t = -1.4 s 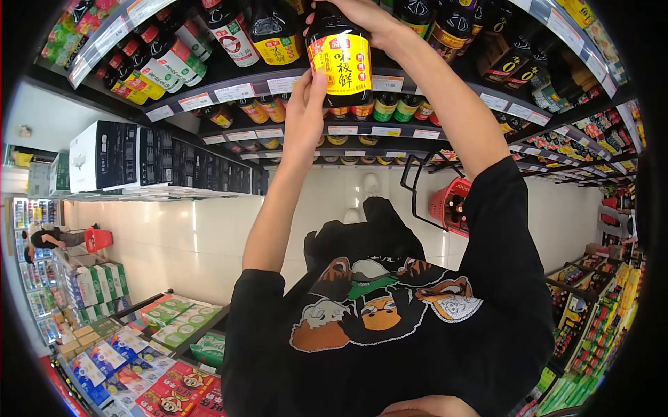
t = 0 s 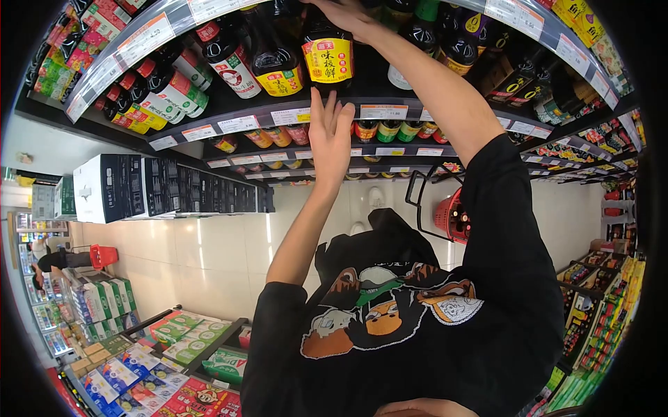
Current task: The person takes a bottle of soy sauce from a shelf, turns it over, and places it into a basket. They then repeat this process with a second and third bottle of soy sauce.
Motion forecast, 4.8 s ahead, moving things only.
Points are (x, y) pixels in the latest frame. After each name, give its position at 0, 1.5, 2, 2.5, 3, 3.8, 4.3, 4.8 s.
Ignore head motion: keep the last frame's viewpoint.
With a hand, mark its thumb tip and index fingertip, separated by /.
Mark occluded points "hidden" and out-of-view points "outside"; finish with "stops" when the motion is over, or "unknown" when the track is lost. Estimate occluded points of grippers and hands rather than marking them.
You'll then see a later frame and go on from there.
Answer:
large soy sauce jug with yellow label: (328, 53) (326, 53) (327, 56) (325, 58) (326, 66) (328, 80) stops
left hand: (349, 108)/(315, 89) (354, 99)/(328, 82) (350, 103)/(327, 84) (306, 98)/(301, 87) (305, 99)/(301, 88) (326, 161)/(319, 150) (377, 131)/(362, 109) (376, 110)/(359, 97)
right hand: outside (303, 10)/(310, 1) (304, 13)/outside (305, 31)/(340, 7) (307, 38)/(324, 14) (381, 146)/(381, 130) (396, 204)/(392, 196) (382, 219)/(376, 211)

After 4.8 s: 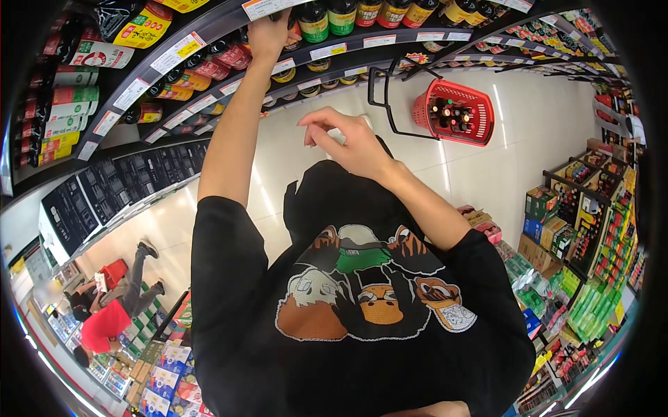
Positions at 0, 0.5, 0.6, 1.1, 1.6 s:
slim soy sauce bottle with orange cap: (288, 31) (286, 31) (285, 33) (281, 54) (280, 91)
left hand: (287, 8)/(265, 3) (293, 18)/(274, 17) (294, 22)/(278, 24) (295, 46)/(283, 33) (285, 86)/(283, 60)
right hand: (313, 132)/(304, 124) (315, 132)/(305, 126) (316, 132)/(306, 125) (333, 130)/(323, 121) (341, 112)/(347, 69)

